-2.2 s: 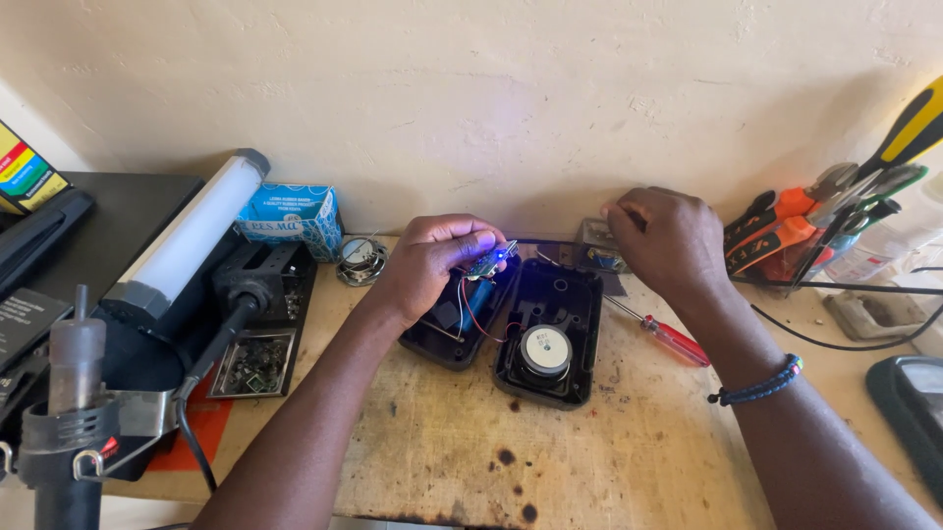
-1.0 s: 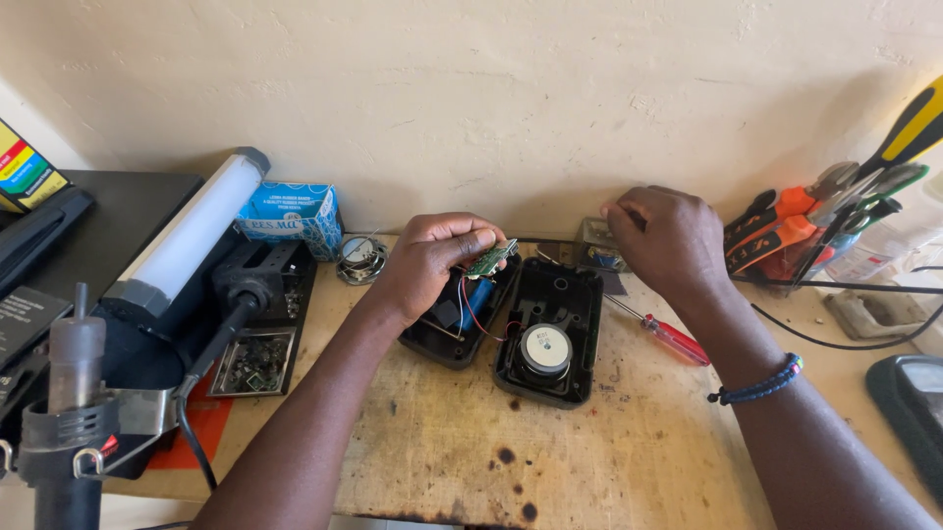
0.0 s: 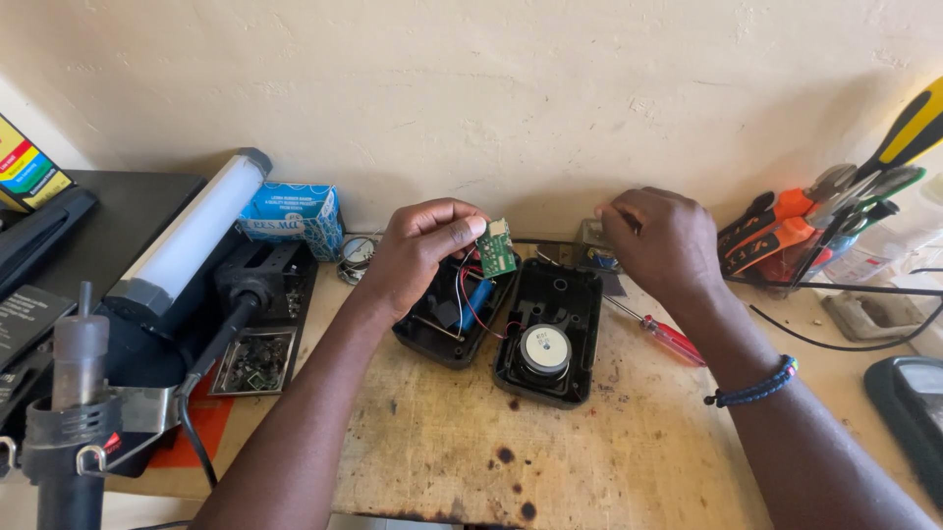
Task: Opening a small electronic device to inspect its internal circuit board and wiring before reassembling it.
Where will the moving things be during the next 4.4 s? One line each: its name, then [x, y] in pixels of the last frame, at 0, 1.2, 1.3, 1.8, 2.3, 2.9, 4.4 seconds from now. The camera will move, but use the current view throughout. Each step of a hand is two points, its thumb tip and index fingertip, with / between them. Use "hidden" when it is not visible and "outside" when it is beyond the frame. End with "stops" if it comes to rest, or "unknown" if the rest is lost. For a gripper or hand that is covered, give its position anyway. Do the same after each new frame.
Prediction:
right hand: [598, 207]/[608, 213] [559, 232]/[567, 241] [559, 232]/[569, 243] [560, 232]/[569, 241] [558, 233]/[567, 242] [561, 234]/[564, 242] [633, 191]/[616, 185]

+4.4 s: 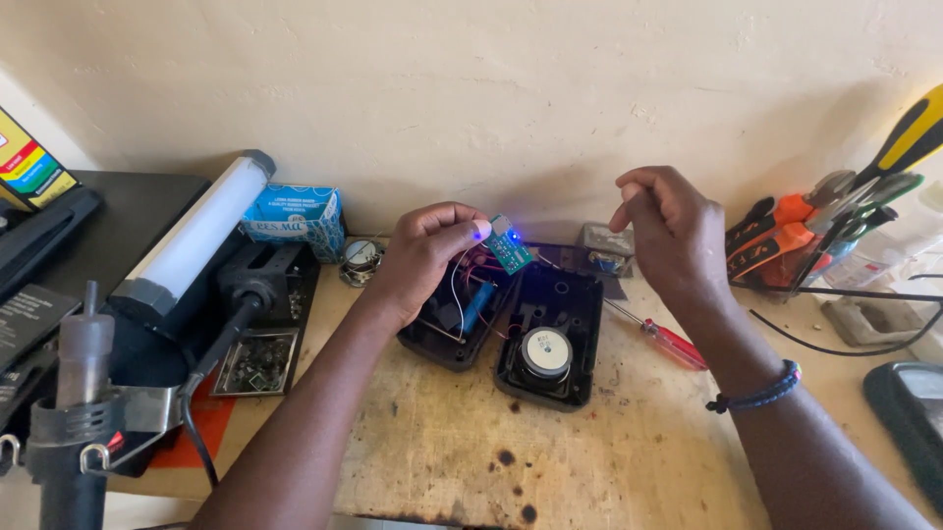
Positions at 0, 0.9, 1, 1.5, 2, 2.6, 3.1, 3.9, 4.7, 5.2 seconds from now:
left hand: [485, 225]/[493, 226] [486, 231]/[496, 228] [488, 233]/[496, 230] [486, 227]/[495, 227] [483, 228]/[494, 224] [485, 228]/[496, 227] [484, 227]/[495, 226] [486, 228]/[496, 226] [493, 233]/[500, 228] [500, 244]/[506, 231]
right hand: [634, 196]/[617, 190] [599, 214]/[582, 215] [600, 214]/[581, 215] [598, 217]/[580, 219] [597, 218]/[580, 218] [597, 218]/[579, 218] [595, 222]/[578, 218] [591, 220]/[576, 217] [565, 244]/[551, 233] [524, 279]/[532, 228]

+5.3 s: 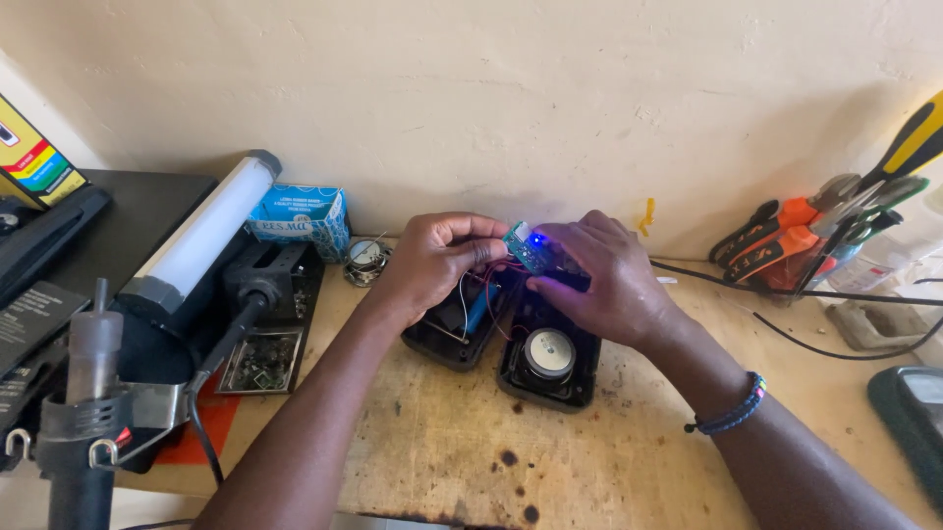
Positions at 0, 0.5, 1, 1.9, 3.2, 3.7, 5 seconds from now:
left hand: [506, 249]/[512, 231] [505, 248]/[511, 231] [502, 250]/[510, 236] [501, 251]/[511, 237] [489, 239]/[501, 226] [490, 241]/[499, 229] [519, 265]/[524, 255]
right hand: [527, 279]/[535, 231] [528, 279]/[532, 233] [533, 274]/[530, 231] [536, 269]/[532, 230] [532, 274]/[533, 247] [533, 271]/[532, 258] [542, 267]/[549, 257]

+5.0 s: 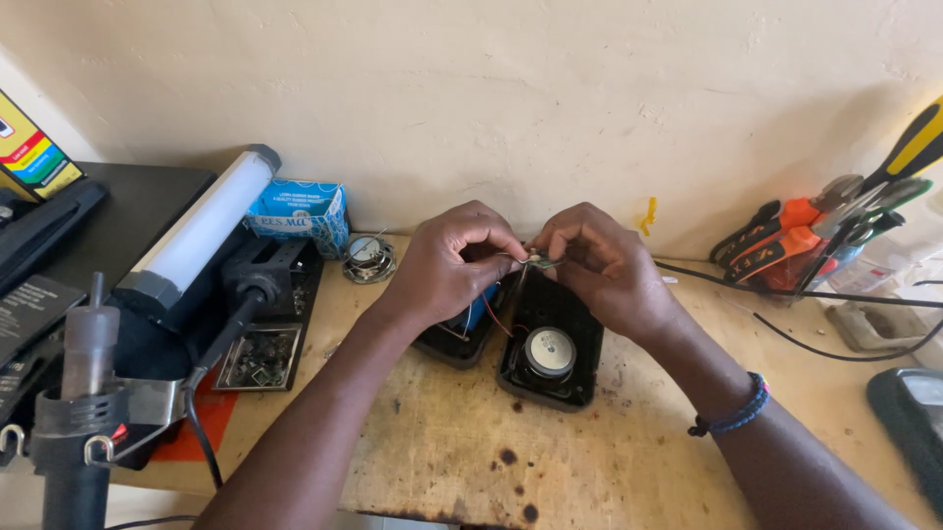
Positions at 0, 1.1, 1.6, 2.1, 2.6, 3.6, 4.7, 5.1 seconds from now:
left hand: [521, 263]/[526, 253] [530, 272]/[516, 261] [525, 267]/[506, 269] [523, 266]/[507, 274] [524, 269]/[505, 278] [517, 261]/[509, 246] [523, 267]/[525, 261] [520, 262]/[525, 257]
right hand: [543, 265]/[551, 256] [525, 294]/[530, 239] [523, 291]/[529, 244] [518, 295]/[527, 245] [522, 294]/[525, 249] [528, 296]/[531, 248] [525, 289]/[524, 260] [532, 281]/[531, 251]

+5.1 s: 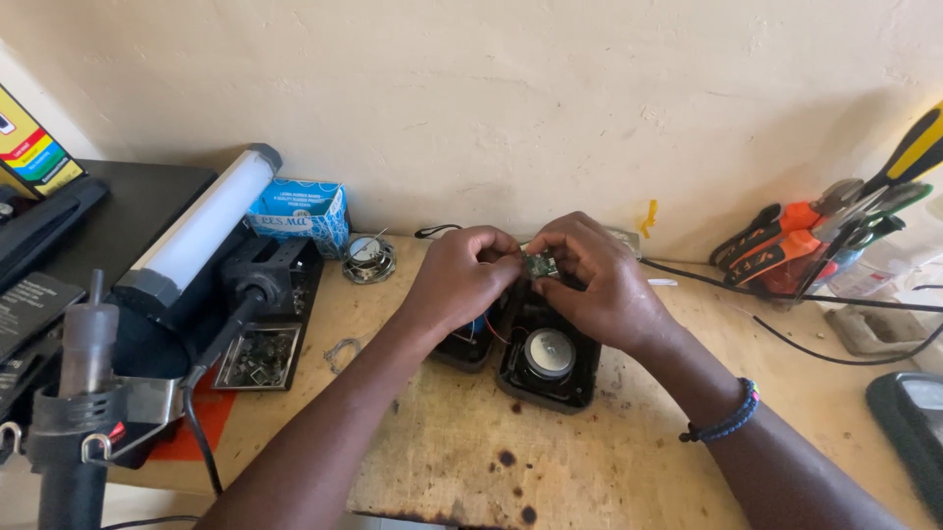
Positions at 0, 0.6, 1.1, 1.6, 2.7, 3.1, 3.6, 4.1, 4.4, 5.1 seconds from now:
small green circuit board: [541, 265] [542, 254] [545, 259] [539, 269] hidden hidden hidden hidden hidden [594, 292]
black case half with blue battery: [469, 331] [469, 331] [469, 331] [469, 331] [467, 300] [469, 300] [502, 285] [500, 294] [504, 298] [473, 324]
left hand: [522, 262]/[527, 257] [516, 243]/[528, 242] [534, 247]/[536, 242] [526, 259]/[529, 255] [486, 254]/[463, 233] [460, 259]/[448, 232] [482, 237]/[468, 215] [488, 242]/[477, 220] [499, 244]/[488, 205] [510, 231]/[502, 221]
right hand: [534, 281]/[533, 251] [542, 272]/[538, 244] [544, 270]/[540, 247] [532, 276]/[531, 259] [573, 287]/[583, 271] [562, 292]/[580, 270] [569, 276]/[562, 268] [557, 270]/[544, 264] [573, 260]/[554, 263] [561, 242]/[554, 275]

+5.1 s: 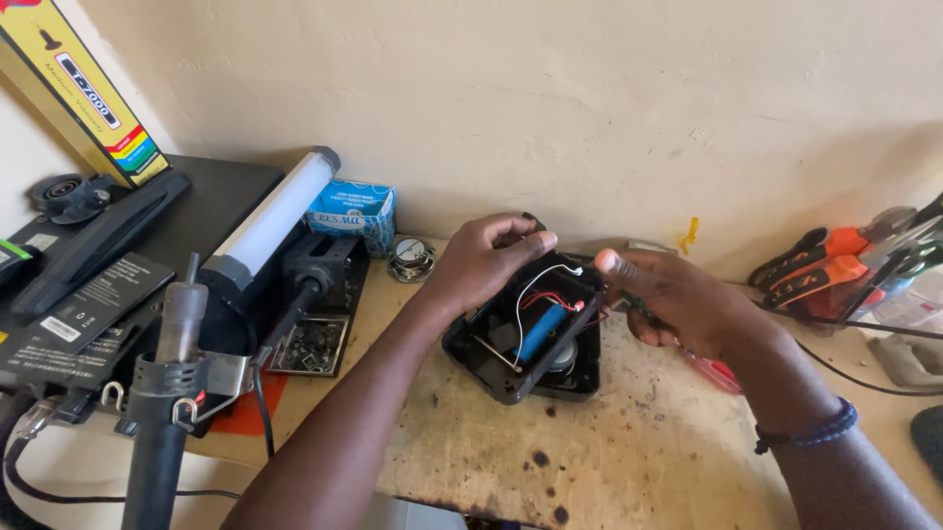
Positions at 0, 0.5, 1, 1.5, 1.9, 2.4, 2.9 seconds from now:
small green circuit board: [634, 303] [668, 340] [663, 340] [673, 312] [680, 290] [617, 302] [636, 307]
black case half with blue battery: [526, 324] [517, 277] [547, 287] [505, 261] [527, 287] [572, 373] [577, 368]
black case half with round speaker: [564, 353] [564, 353] [564, 353] [590, 334] [654, 292] [597, 298] [591, 292]
left hand: [557, 240]/[547, 230] [518, 206]/[520, 199] [523, 203]/[521, 199] [484, 179]/[484, 182] [510, 207]/[505, 219] [508, 256]/[527, 247] [518, 203]/[518, 230]
right hand: [604, 254]/[594, 285] [592, 312]/[592, 279] [590, 304]/[588, 275] [605, 319]/[585, 282] [677, 272]/[637, 245] [617, 281]/[594, 251] [602, 261]/[598, 295]

